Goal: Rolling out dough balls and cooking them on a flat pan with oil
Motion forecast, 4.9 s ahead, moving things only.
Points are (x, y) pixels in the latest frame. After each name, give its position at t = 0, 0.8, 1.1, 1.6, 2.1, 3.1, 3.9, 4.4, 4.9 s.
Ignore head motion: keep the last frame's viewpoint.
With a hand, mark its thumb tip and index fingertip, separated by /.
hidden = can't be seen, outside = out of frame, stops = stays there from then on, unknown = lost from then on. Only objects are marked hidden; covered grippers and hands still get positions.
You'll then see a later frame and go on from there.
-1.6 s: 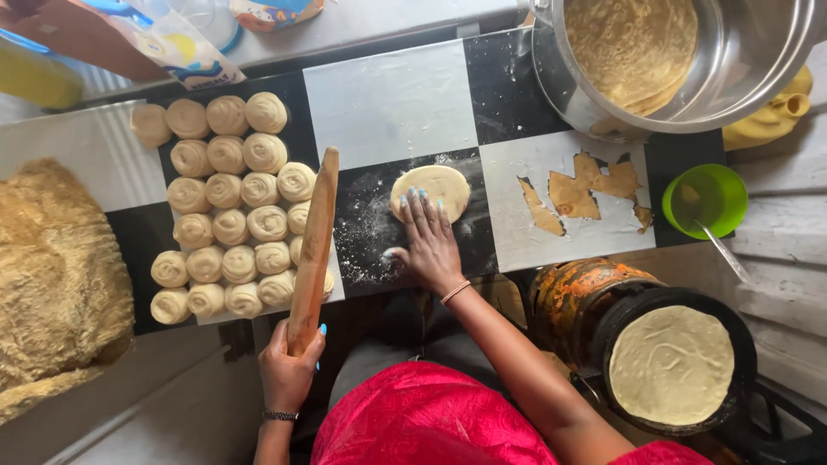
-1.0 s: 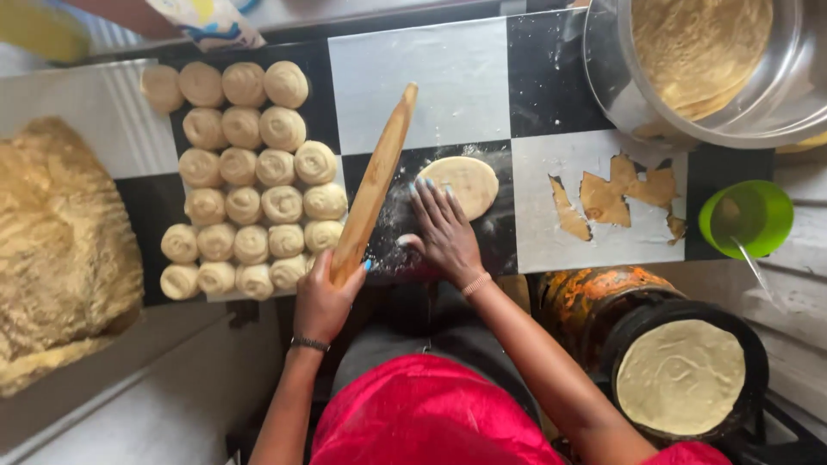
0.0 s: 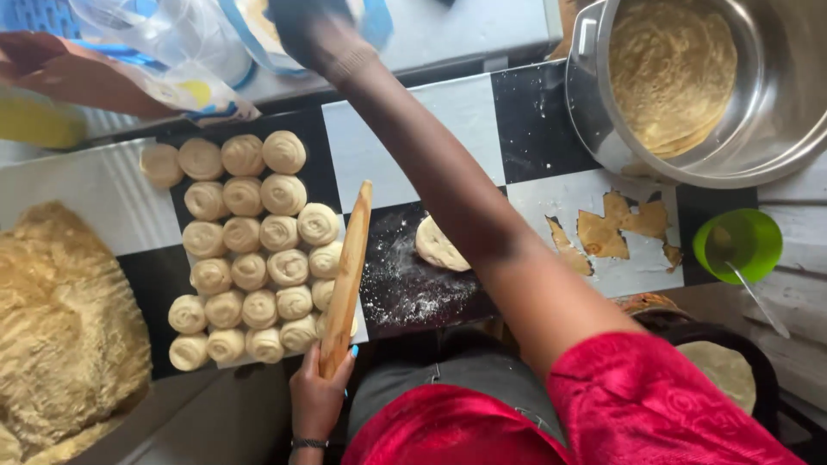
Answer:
wooden rolling pin: (346, 284) (391, 265) (446, 251) (471, 238) (473, 225) (485, 244) (483, 280) (320, 259) (265, 338)
raw dough disc: (448, 242) (451, 249) (474, 253) (473, 252) (476, 255) (480, 279) (479, 262) stops
left hand: (348, 360)/(328, 349) (395, 332)/(370, 318) (428, 317)/(405, 287) (435, 215)/(411, 173) (425, 186)/(385, 151) (429, 183)/(387, 149) (443, 279)/(410, 235) (321, 345)/(288, 335) (302, 410)/(276, 411)
right hand: (276, 29)/(287, 40) (470, 245)/(487, 233) (488, 280)/(504, 252) (522, 227)/(528, 192) (531, 203)/(539, 160) (537, 215)/(557, 169) (522, 291)/(541, 259) (312, 31)/(300, 27) unknown

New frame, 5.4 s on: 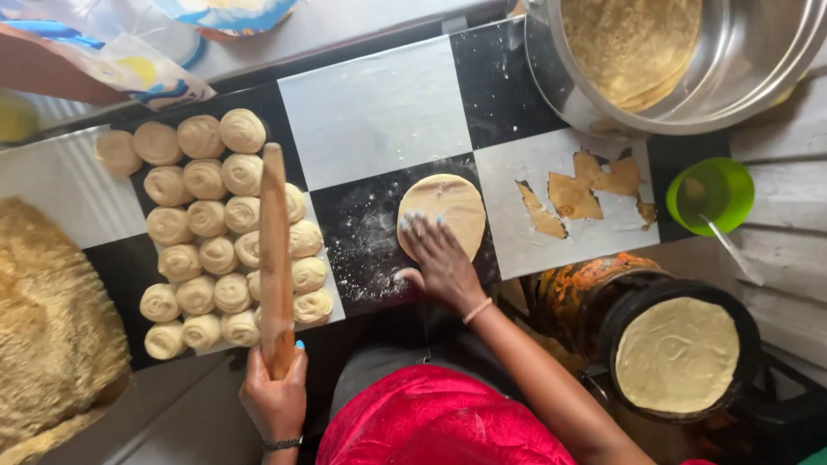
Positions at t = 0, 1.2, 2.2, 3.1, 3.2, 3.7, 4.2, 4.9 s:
wooden rolling pin: (275, 271) (278, 294) (317, 265) (453, 258) (447, 238) (454, 244) (447, 272) (444, 170)
raw dough disc: (442, 218) (485, 195) (422, 212) (449, 200) (447, 210) (455, 203) (447, 211) (448, 209)
left hand: (297, 350)/(279, 350) (304, 378)/(282, 369) (323, 343)/(303, 334) (402, 271)/(396, 240) (401, 240)/(375, 208) (403, 246)/(384, 205) (399, 279)/(372, 238) (387, 119)/(355, 76)
right hand: (405, 270)/(411, 222) (505, 187)/(512, 180) (444, 213)/(458, 219) (500, 251)/(508, 232) (489, 243)/(506, 210) (515, 254)/(525, 215) (497, 283)/(518, 239) (499, 143)/(505, 98)

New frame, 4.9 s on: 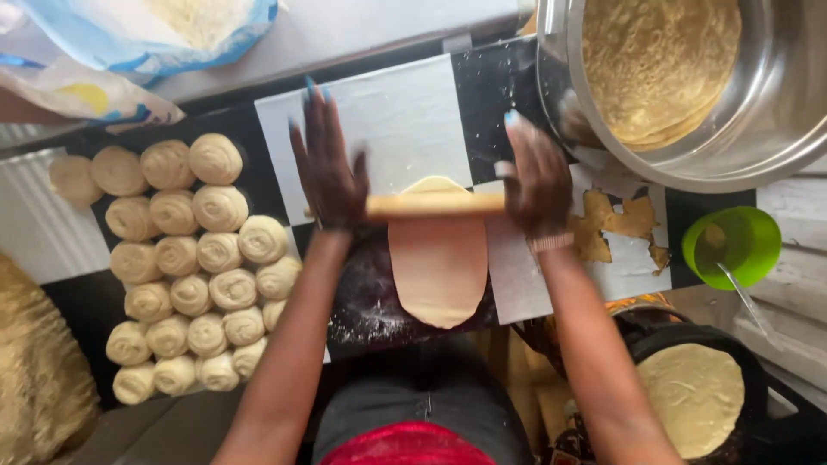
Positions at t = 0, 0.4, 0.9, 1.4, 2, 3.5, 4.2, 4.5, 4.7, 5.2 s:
wooden rolling pin: (435, 205) (438, 254) (413, 242) (413, 242) (413, 242) (471, 255) (445, 281) (481, 203) (429, 312) (435, 311)
raw dough disc: (438, 253) (435, 248) (435, 248) (435, 248) (435, 248) (436, 245) (402, 289) (422, 266) (424, 263) (433, 270)
pale half-cooked flatbread: (689, 398) (689, 398) (644, 393) (670, 445) (684, 400) stops
left hand: (372, 157)/(337, 108) (378, 237)/(345, 193) (524, 349)/(546, 321) (668, 415)/(696, 393) (440, 347)/(446, 333) (416, 268)/(407, 267) (444, 273)/(397, 270) (515, 284)/(493, 244) (415, 354)/(391, 319) (381, 318)/(348, 280)
right hand: (496, 185)/(504, 132) (565, 313)/(573, 289) (596, 440)/(622, 428) (767, 460)/(773, 442) outside (484, 325)/(512, 318) (508, 314)/(520, 302) (534, 271)/(549, 251) (499, 313)/(498, 298) (489, 315)/(505, 276)

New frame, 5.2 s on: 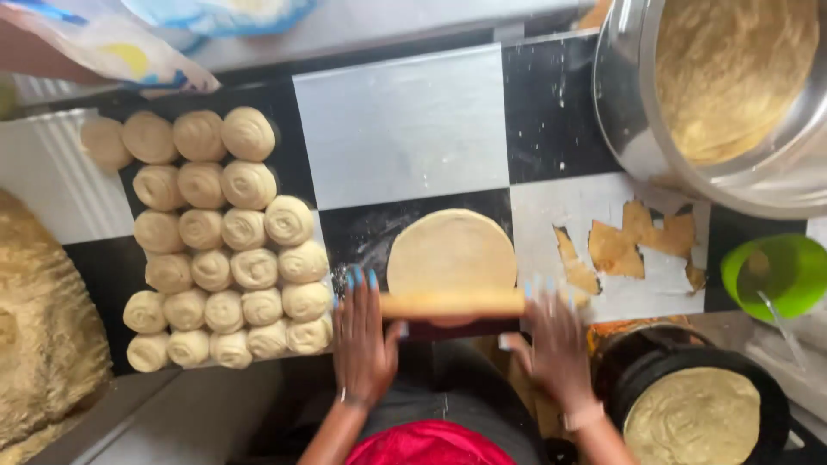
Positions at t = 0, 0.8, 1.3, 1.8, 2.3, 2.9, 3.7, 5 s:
wooden rolling pin: (452, 305) (455, 230) (459, 213) (458, 217) (465, 209) (481, 225) (463, 353) (513, 275)
raw dough disc: (452, 262) (450, 268) (451, 256) (453, 270) (455, 266) (458, 252) (454, 258) (434, 250)
left hand: (397, 307)/(368, 265) (375, 177)/(322, 142) (370, 166)/(314, 129) (384, 169)/(330, 128) (400, 150)/(354, 105) (409, 181)/(370, 142) (381, 335)/(355, 304) (496, 250)/(457, 226)
right hand: (507, 314)/(527, 276) (513, 181)/(558, 128) (524, 173)/(549, 122) (525, 175)/(547, 125) (532, 173)/(550, 124) (543, 204)/(558, 156) (534, 366)/(532, 344) (544, 323)/(557, 309)

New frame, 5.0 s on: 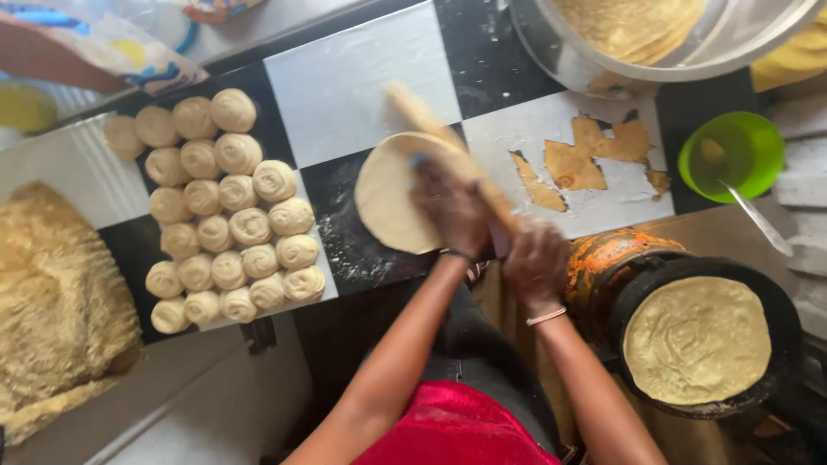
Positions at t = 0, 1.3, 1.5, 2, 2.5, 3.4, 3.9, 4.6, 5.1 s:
wooden rolling pin: (463, 171) (426, 121) (442, 227) (425, 225) (444, 236) (453, 153) (444, 186) (448, 238) (451, 216)
raw dough disc: (411, 191) (433, 186) (436, 191) (433, 192) (438, 204) (441, 211) (439, 196) (435, 208) (462, 203)
left hand: (470, 184)/(427, 164) (351, 70)/(308, 37) (395, 229)/(363, 183) (372, 206)/(347, 169) (391, 220)/(360, 175) (402, 71)/(366, 23) (387, 153)/(368, 112) (376, 225)/(355, 215) (447, 192)/(410, 161)
right hand: (516, 233)/(526, 217) (494, 91)/(489, 54) (500, 251)/(525, 209) (463, 236)/(501, 201) (491, 255)/(524, 207) (549, 130)/(560, 123) (494, 205)/(529, 177) (478, 307)/(507, 289) (436, 284)/(456, 288)

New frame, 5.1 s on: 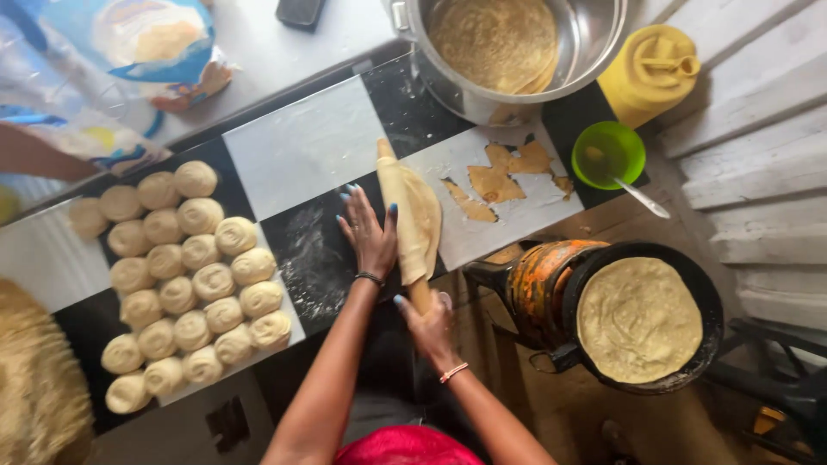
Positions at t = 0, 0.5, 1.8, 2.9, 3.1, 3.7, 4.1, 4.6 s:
wooden rolling pin: (404, 232) (351, 252) (140, 293) (393, 251) (402, 254) (390, 236) (402, 241) (402, 213)
raw dough disc: (412, 221) (328, 252) (399, 222) (399, 222) (399, 222) (394, 232) (395, 233) (393, 223)
left hand: (394, 205)/(359, 186) (332, 235)/(304, 224) (217, 308)/(186, 304) (317, 230)/(295, 234) (328, 261)/(302, 244) (332, 245)/(299, 212) (356, 278)/(325, 243) (353, 227)/(326, 194)
right hand: (401, 297)/(421, 300) (377, 314)/(392, 317) (181, 69)/(195, 68) (443, 265)/(446, 239) (432, 264)/(431, 236) (439, 237)/(442, 205) (433, 250)/(455, 208) (440, 221)/(458, 180)

